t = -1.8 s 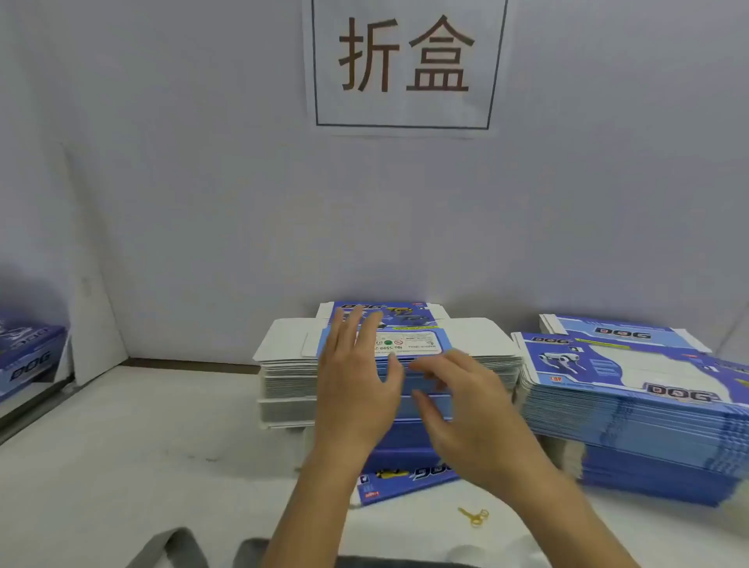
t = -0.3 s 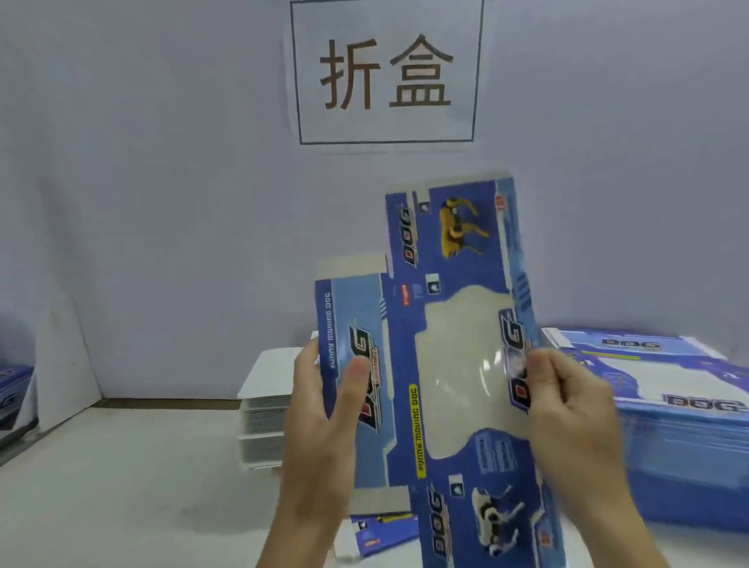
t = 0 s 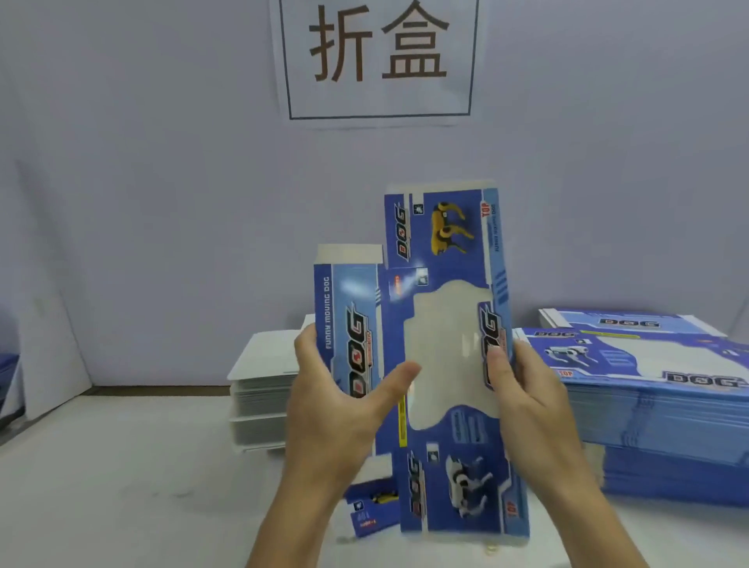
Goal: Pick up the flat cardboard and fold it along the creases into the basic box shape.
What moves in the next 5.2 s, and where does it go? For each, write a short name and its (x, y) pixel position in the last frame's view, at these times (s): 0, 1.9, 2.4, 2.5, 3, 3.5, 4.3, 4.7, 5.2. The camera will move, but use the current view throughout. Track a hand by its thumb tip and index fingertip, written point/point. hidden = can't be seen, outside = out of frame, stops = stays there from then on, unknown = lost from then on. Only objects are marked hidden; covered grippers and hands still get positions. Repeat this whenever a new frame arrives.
blue DOG toy cardboard box: (431, 361) (550, 247) (451, 299) (453, 303) (378, 308) (484, 316) (404, 378) (393, 395) (432, 381)
left hand: (423, 371)/(342, 312) (621, 466)/(596, 327) (468, 367)/(416, 280) (455, 355)/(419, 280) (325, 352)/(358, 274) (424, 358)/(460, 301) (447, 384)/(380, 303) (399, 358)/(345, 310) (416, 368)/(339, 299)

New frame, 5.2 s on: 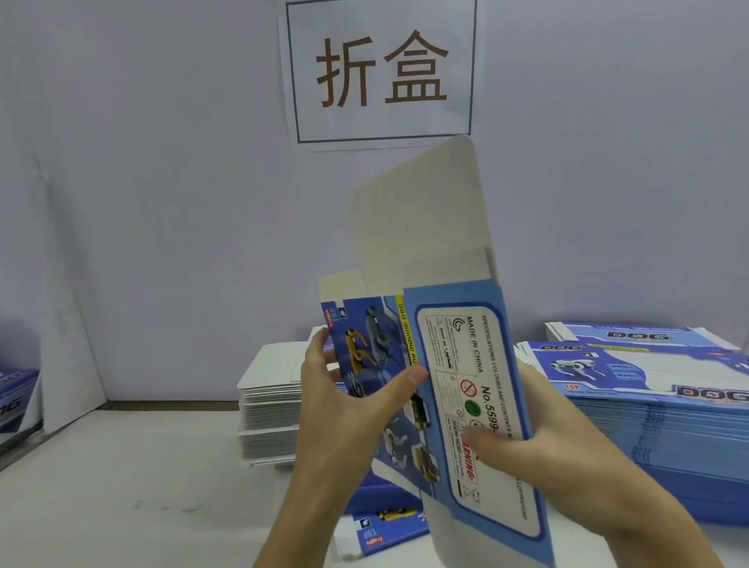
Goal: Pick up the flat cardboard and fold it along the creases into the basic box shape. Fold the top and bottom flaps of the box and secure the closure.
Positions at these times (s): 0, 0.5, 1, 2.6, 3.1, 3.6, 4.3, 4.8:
blue DOG toy cardboard box: (433, 392) (427, 396) (447, 446) hidden (490, 404) (497, 422) (460, 427) (461, 429)
left hand: (417, 379)/(344, 314) (472, 390)/(390, 281) (481, 458)/(399, 436) unknown
right hand: (456, 429)/(472, 348) (456, 405)/(440, 343) (506, 533)/(456, 324) unknown

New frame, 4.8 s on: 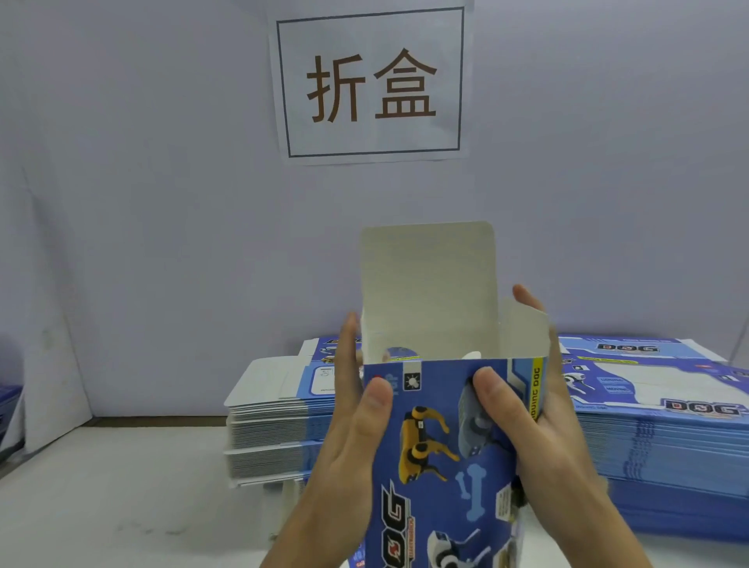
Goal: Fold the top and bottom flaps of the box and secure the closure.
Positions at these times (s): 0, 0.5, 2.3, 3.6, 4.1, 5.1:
blue DOG toy cardboard box: (447, 451) (430, 454) (398, 503) (399, 567) (428, 476) (429, 469)
left hand: (397, 380)/(379, 334) (423, 361)/(379, 320) (364, 409)/(381, 439) (343, 395)/(348, 377) (362, 327)/(388, 337) (385, 376)/(397, 392)
right hand: (480, 381)/(507, 294) (449, 389)/(454, 332) (455, 427)/(431, 414) (441, 390)/(415, 377) (483, 348)/(450, 333) (488, 377)/(477, 376)

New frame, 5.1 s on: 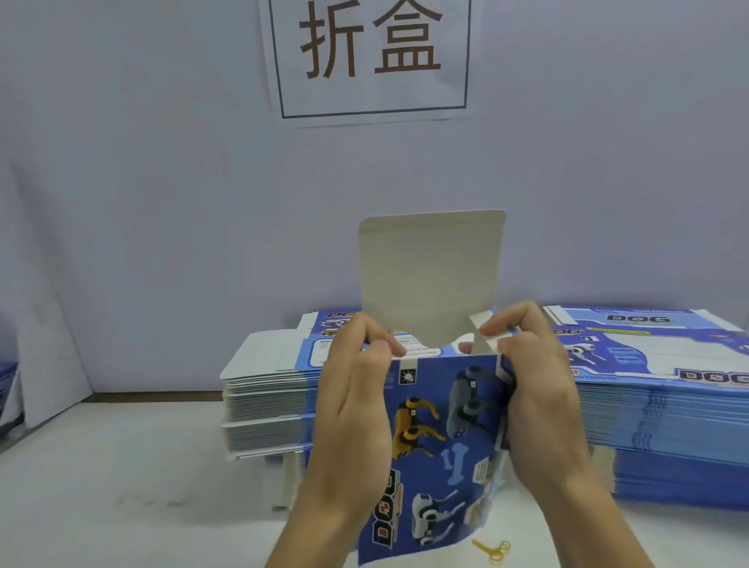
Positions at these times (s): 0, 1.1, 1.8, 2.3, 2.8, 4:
blue DOG toy cardboard box: (435, 439) (415, 419) (418, 422) (392, 391) (355, 312) (435, 410)
left hand: (387, 341)/(400, 359) (375, 321)/(381, 316) (395, 356)/(407, 338) (338, 316)/(341, 304) (216, 324)/(238, 339) (423, 343)/(368, 259)
right hand: (499, 343)/(486, 343) (473, 317)/(453, 313) (489, 321)/(451, 343) (472, 312)/(439, 272) (365, 336)/(339, 369) (476, 327)/(487, 247)

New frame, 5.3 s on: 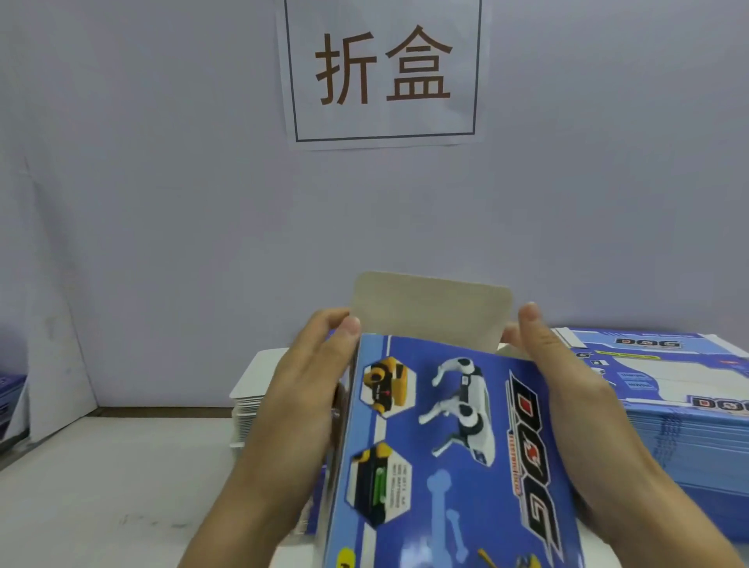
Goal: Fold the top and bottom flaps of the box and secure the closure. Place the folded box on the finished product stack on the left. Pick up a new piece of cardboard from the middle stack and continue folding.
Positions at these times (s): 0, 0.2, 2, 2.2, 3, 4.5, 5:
blue DOG toy cardboard box: (425, 482) (422, 488) (453, 537) (485, 536) outside hidden hidden
blue DOG toy cardboard box: (263, 372) (263, 372) (263, 372) (263, 372) hidden (388, 317) (433, 344)

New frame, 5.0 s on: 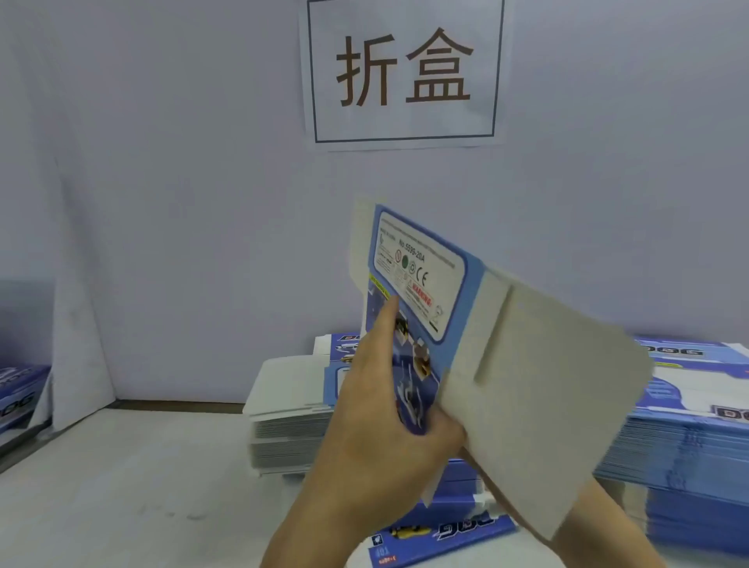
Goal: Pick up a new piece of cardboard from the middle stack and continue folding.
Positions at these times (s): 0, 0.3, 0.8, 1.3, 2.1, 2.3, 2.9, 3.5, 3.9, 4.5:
blue DOG toy cardboard box: (451, 345) (458, 344) (425, 313) (384, 325) (431, 304) (436, 304) (380, 329) (419, 354) (425, 422) (436, 445)
left hand: (460, 407)/(412, 292) (420, 378)/(434, 307) (406, 407)/(399, 318) (398, 368)/(348, 279) (442, 401)/(400, 271) (417, 369)/(381, 242) (386, 334)/(331, 263) (401, 435)/(394, 343) (385, 371)/(399, 323) (380, 348)/(334, 269)

